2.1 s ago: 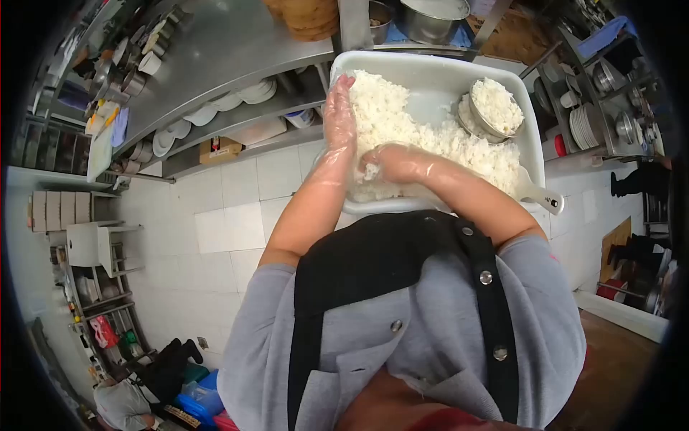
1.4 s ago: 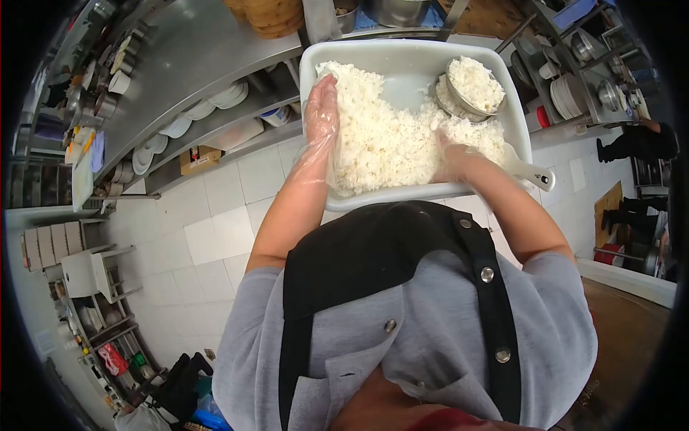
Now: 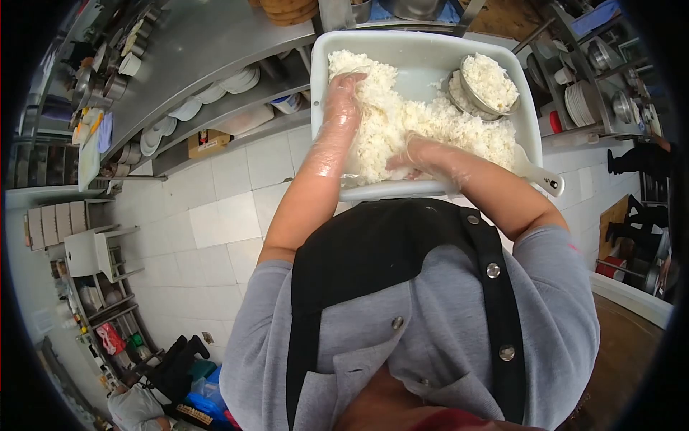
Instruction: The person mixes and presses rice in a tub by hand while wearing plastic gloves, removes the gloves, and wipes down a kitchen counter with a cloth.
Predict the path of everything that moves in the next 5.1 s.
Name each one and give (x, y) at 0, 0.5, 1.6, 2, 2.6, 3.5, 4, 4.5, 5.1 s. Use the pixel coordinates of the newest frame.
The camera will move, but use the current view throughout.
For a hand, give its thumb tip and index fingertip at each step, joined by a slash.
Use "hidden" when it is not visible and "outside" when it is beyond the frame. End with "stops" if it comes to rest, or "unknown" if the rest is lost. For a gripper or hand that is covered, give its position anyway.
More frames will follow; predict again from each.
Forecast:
pile of cooked white rice: (388, 124) (385, 135) (388, 130) (382, 125) (379, 127) (384, 120) (382, 122) (380, 120) (374, 131)
left hand: (352, 78)/(360, 72) (373, 88)/(367, 72) (365, 103)/(368, 91) (357, 93)/(358, 78) (356, 92)/(342, 71) (370, 101)/(363, 83) (365, 98)/(362, 83) (363, 92)/(358, 76) (343, 102)/(339, 69)
right hand: (389, 168)/(400, 155) (349, 90)/(346, 80) (396, 114)/(412, 108) (393, 120)/(401, 125) (337, 76)/(337, 57) (414, 135)/(415, 132) (406, 135)/(420, 156) (393, 112)/(388, 129) (342, 69)/(347, 53)

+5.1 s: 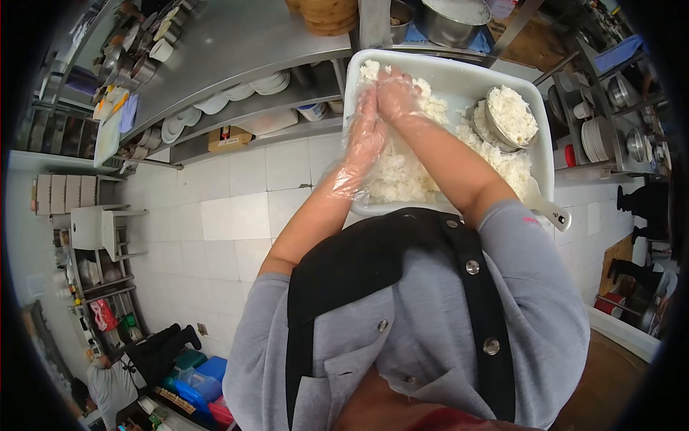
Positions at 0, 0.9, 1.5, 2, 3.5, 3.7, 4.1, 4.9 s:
pile of cooked white rice: (399, 151) (405, 140) (400, 137) (410, 135) (406, 139) (403, 139) (397, 140) (400, 147)
left hand: (374, 120)/(374, 88) (374, 107)/(365, 85) (364, 97)/(365, 82) (384, 102)/(384, 92) (395, 112)/(387, 95) (379, 102)/(375, 87) (362, 97)/(366, 84) (368, 98)/(362, 83)
right hand: (376, 87)/(381, 72) (428, 170)/(434, 175) (404, 177)/(393, 160) (374, 203)/(363, 186) (426, 194)/(421, 184) (431, 199)/(427, 190) (429, 124)/(425, 119) (375, 96)/(371, 67)

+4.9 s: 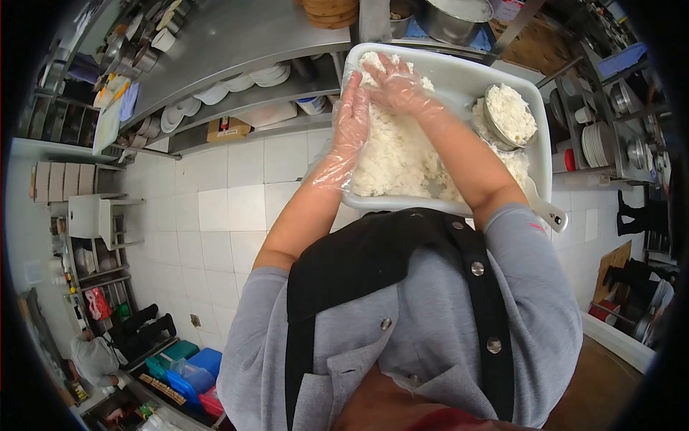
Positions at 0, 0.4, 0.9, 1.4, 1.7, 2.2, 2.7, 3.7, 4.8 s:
pile of cooked white rice: (395, 140) (395, 140) (395, 121) (399, 142) (402, 134) (399, 131) (395, 128) (395, 124) (402, 133)
left hand: (363, 89)/(359, 75) (362, 90)/(360, 75) (364, 88)/(362, 75) (378, 95)/(371, 80) (388, 100)/(379, 83) (385, 97)/(377, 82) (372, 91)/(368, 77) (364, 88)/(370, 81) (389, 98)/(386, 88)
right hand: (372, 88)/(369, 60) (373, 83)/(371, 63) (386, 135)/(373, 124) (385, 107)/(378, 98) (449, 118)/(448, 117) (431, 189)/(436, 180) (435, 200)/(426, 194) (389, 153)/(375, 132) (436, 191)/(436, 148)

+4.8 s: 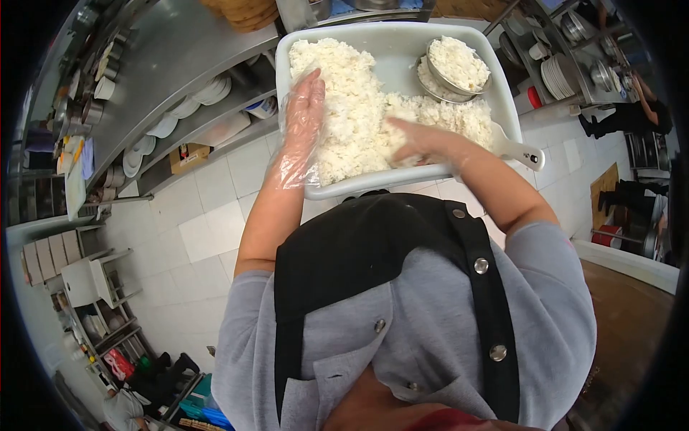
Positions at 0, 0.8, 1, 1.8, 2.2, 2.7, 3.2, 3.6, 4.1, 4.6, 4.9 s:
left hand: (322, 81)/(319, 72) (311, 79)/(313, 72) (310, 79)/(312, 72) (298, 78)/(299, 66) (305, 78)/(301, 62) (319, 59)/(309, 46) (321, 65)/(312, 50) (336, 86)/(315, 60) (323, 82)/(308, 65) stops
right hand: (398, 161)/(388, 117) (370, 131)/(380, 101) (388, 101)/(378, 84) (381, 124)/(378, 130) (361, 61)/(358, 71) (314, 76)/(308, 51) (343, 67)/(347, 64) (379, 88)/(380, 77) (383, 171)/(391, 146) (346, 122)/(357, 138) (355, 116)/(362, 130)

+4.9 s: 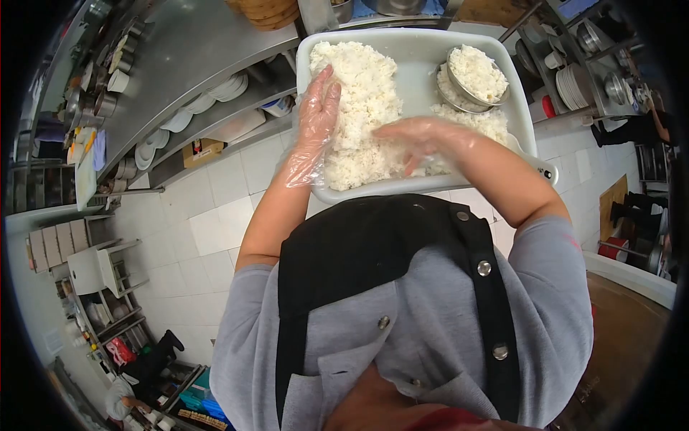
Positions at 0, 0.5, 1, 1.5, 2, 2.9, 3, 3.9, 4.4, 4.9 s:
metal bowl of rice: (475, 78) (475, 78) (475, 78) (475, 78) (471, 78) (456, 63) (456, 63) (463, 68) (470, 79) (476, 93)
white plastic rice paddle: (539, 169) (539, 169) (539, 169) (540, 166) (547, 169) (544, 154) (544, 165) (527, 135) (510, 150) (493, 154)
pile of cooked white rice: (361, 112) (362, 113) (380, 121) (370, 126) stops
left hand: (341, 85)/(331, 68) (368, 144)/(362, 103) (400, 96)/(396, 70) (437, 89)/(434, 92) (446, 83)/(444, 82) (433, 65)/(433, 65) (434, 63)/(433, 63) (438, 69)/(437, 68) (445, 73)/(445, 72) (458, 86)/(459, 88)
right hand: (376, 124)/(381, 137) (374, 82)/(391, 84) (492, 151)/(482, 147) (525, 167)/(535, 159) (532, 167)/(534, 160) (532, 143)/(530, 144) (529, 153)/(528, 153) (512, 138)/(514, 131) (494, 154)/(495, 149) (482, 168)/(479, 160)

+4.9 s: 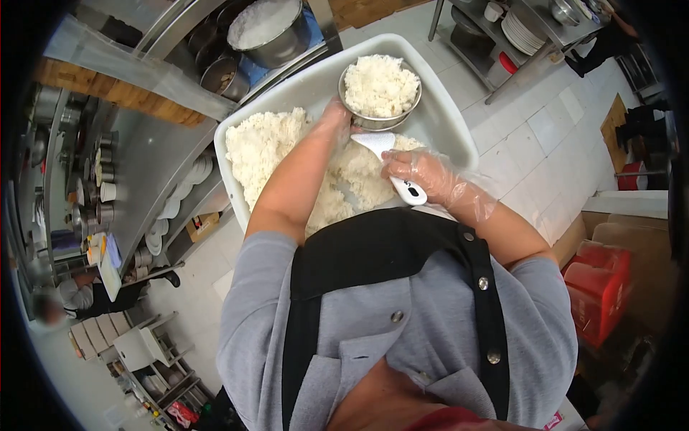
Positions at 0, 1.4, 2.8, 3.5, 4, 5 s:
metal bowl of rice: (380, 91) (358, 104) stops
white plastic rice paddle: (390, 165) (368, 119) (270, 119) (218, 116) (227, 126) (227, 126)
pile of cooked white rice: (282, 159) (282, 159) (282, 159) (282, 159) (282, 159) (289, 183)
left hand: (358, 93)/(365, 93) (269, 175)/(271, 158) (227, 158)/(215, 147) (232, 162)/(212, 148) (232, 157)/(212, 147) (230, 157)/(225, 148)
right hand: (398, 179)/(387, 173) (351, 131)/(355, 128) (226, 145)/(232, 134) (197, 131)/(209, 124) (357, 181)/(370, 158) (282, 178)/(268, 159)

